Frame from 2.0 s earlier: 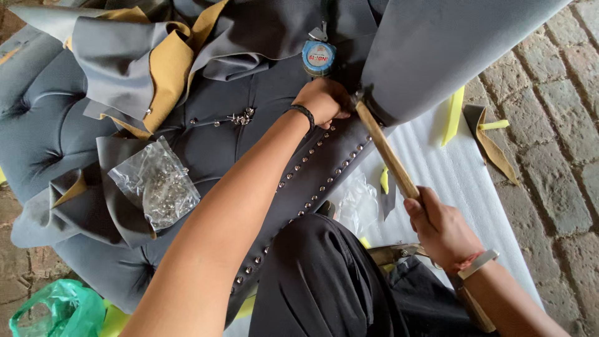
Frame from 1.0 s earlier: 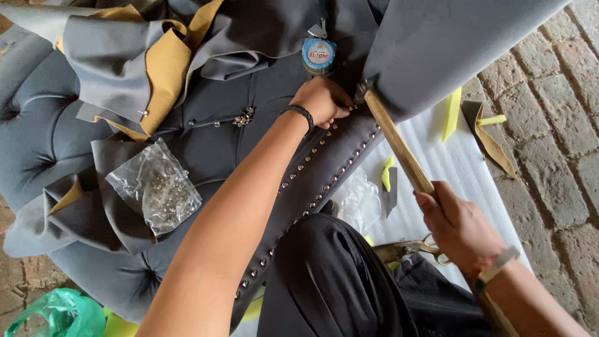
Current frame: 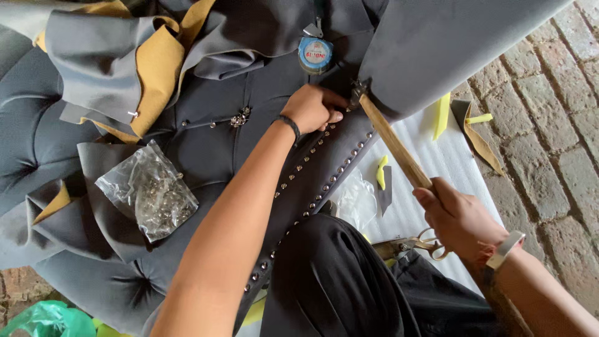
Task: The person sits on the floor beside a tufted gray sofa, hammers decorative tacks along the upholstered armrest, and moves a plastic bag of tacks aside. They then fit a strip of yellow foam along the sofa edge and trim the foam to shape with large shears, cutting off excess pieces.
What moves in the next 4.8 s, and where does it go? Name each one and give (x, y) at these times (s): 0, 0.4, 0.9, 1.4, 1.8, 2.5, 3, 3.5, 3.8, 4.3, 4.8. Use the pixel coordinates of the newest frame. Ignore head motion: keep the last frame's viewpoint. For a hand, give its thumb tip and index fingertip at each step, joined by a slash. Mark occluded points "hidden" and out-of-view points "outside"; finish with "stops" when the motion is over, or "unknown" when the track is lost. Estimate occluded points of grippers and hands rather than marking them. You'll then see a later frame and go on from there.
wooden-handled hammer: (417, 180) (430, 161) (432, 155) (473, 198) (452, 216) stops
large brass-handled shears: (401, 245) (401, 245) (401, 245) (401, 245) (416, 262) (469, 224) (416, 173) (388, 196) (385, 206) (469, 205) (449, 147)
left hand: (338, 117)/(344, 107) (322, 92)/(326, 85) (336, 101)/(337, 87) (345, 114)/(346, 111) (345, 131)/(349, 121) (330, 120)/(336, 96) (327, 117)/(338, 98) (330, 119)/(338, 99) (339, 120)/(343, 106) (353, 129)/(359, 122) (364, 154)/(372, 144)
right hand: (416, 193)/(423, 207) (423, 188)/(419, 196) (433, 193)/(422, 194) (464, 202)/(471, 191) (441, 262)/(439, 256) (465, 255)/(467, 244) (421, 177)/(445, 212) (381, 213)/(386, 236) (377, 231)/(385, 251) (450, 221)/(468, 228) (428, 171)/(439, 162)

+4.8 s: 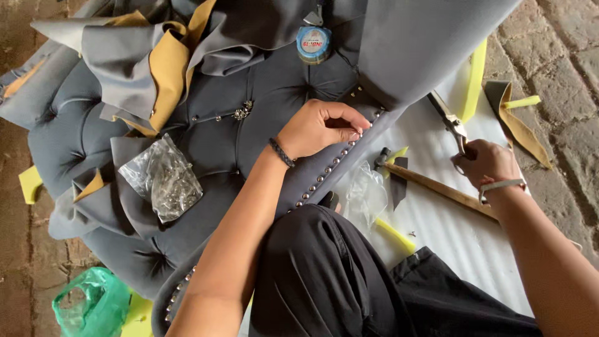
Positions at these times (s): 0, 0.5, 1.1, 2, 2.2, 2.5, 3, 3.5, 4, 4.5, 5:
wooden-handled hammer: (454, 195) (433, 195) (420, 172) (293, 81) (299, 74) (315, 75) (395, 195) (399, 201) (405, 183) (404, 198) (393, 184)
large brass-handled shears: (455, 126) (435, 147) stops
left hand: (356, 137)/(365, 126) (241, 82)/(237, 75) (254, 90)/(252, 85) (340, 130)/(342, 119) (338, 125)/(340, 116) (335, 120)/(338, 113) (346, 103)/(344, 99) (344, 103)/(343, 91) (339, 100)/(346, 99) (331, 104)/(343, 97) (321, 92)/(332, 82)
right hand: (453, 157)/(467, 147) (448, 210)/(455, 190) (446, 194)/(461, 170) (341, 127)/(355, 125) (341, 122)/(351, 127) (339, 119)/(348, 125) (429, 220)/(423, 220) (428, 225)/(437, 233) (436, 219)/(444, 222) (430, 227)/(442, 237) (433, 216)/(440, 225)

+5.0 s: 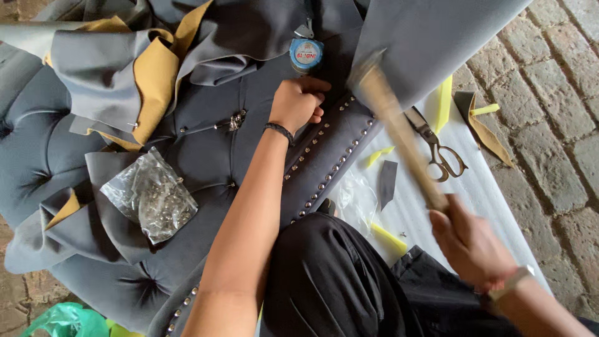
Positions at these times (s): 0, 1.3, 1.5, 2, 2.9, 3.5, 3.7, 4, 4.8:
wooden-handled hammer: (419, 170) (437, 162) (410, 180) (421, 183) (415, 160) (434, 176) (460, 135) (458, 150) (439, 168)
left hand: (317, 97)/(328, 87) (317, 90)/(325, 83) (318, 91)/(327, 82) (292, 88)/(296, 80) (223, 121)/(223, 124) (274, 109)/(268, 108) (275, 105)/(277, 95) (269, 98)/(272, 89) (283, 101)/(284, 90)
right hand: (433, 205)/(436, 214) (431, 213)/(417, 217) (429, 216)/(428, 227) (435, 200)/(443, 213) (409, 220)/(411, 203) (452, 204)/(448, 190) (484, 174)/(487, 178) (466, 163)/(479, 172) (458, 203)/(464, 197)

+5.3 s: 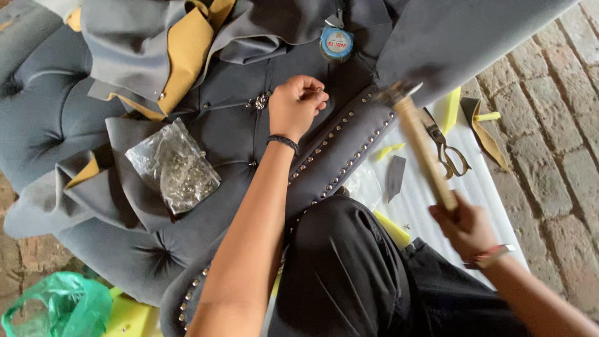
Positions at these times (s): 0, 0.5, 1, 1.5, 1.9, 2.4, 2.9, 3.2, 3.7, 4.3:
wooden-handled hammer: (437, 180) (434, 166) (424, 172) (427, 174) (445, 165) (447, 160) (437, 174) (466, 159) (442, 177) (436, 191)
left hand: (322, 91)/(322, 87) (358, 105)/(356, 101) (357, 106)/(358, 101) (355, 107)/(356, 102) (353, 111)/(356, 104) (328, 90)/(350, 78) (326, 90)/(346, 74) (325, 87)/(346, 72) (326, 90)/(345, 74) (334, 101)/(347, 88)
right hand: (430, 208)/(433, 202) (437, 206)/(442, 213) (439, 207)/(441, 211) (441, 208)/(451, 217) (456, 199)/(459, 211) (456, 197)/(460, 213) (446, 215)/(457, 220) (462, 208)/(464, 202) (454, 215)/(463, 226) (452, 227)/(464, 214)

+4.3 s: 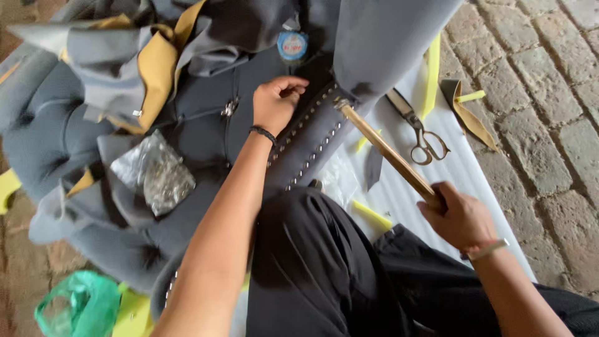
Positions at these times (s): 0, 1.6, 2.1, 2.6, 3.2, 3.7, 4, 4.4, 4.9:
wooden-handled hammer: (408, 173) (397, 192) stops
left hand: (294, 96)/(304, 83) (157, 269)/(155, 263) (152, 277)/(152, 274) (152, 278)/(152, 274) (196, 210)/(202, 206) (223, 181)/(235, 170) (226, 162)/(232, 155) (192, 134)/(201, 119) (197, 126)/(204, 121)

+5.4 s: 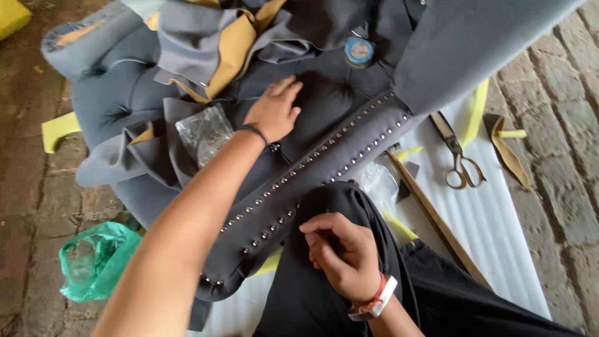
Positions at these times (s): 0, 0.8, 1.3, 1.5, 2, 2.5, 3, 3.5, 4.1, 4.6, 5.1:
small clump of silver tacks: (284, 108) (279, 136) (266, 141) (266, 141) (266, 141) (273, 138) (255, 115) (239, 96) (233, 96) stops
left hand: (295, 109)/(297, 86) (284, 131)/(285, 129) (214, 79)/(207, 69) (202, 80)/(204, 79) (268, 138)/(268, 126) (281, 148)/(282, 135) (267, 107)/(265, 102) (241, 97)/(242, 91) (283, 93)/(284, 93) (246, 89)/(242, 84) (246, 142)/(245, 122)
right hand: (313, 235)/(305, 230) (314, 228)/(308, 222) (312, 228)/(307, 222) (313, 228)/(309, 222) (313, 231)/(307, 226) (310, 171)/(306, 168) (313, 174)/(308, 169) (314, 171)/(310, 167) (317, 167)/(312, 162) stops

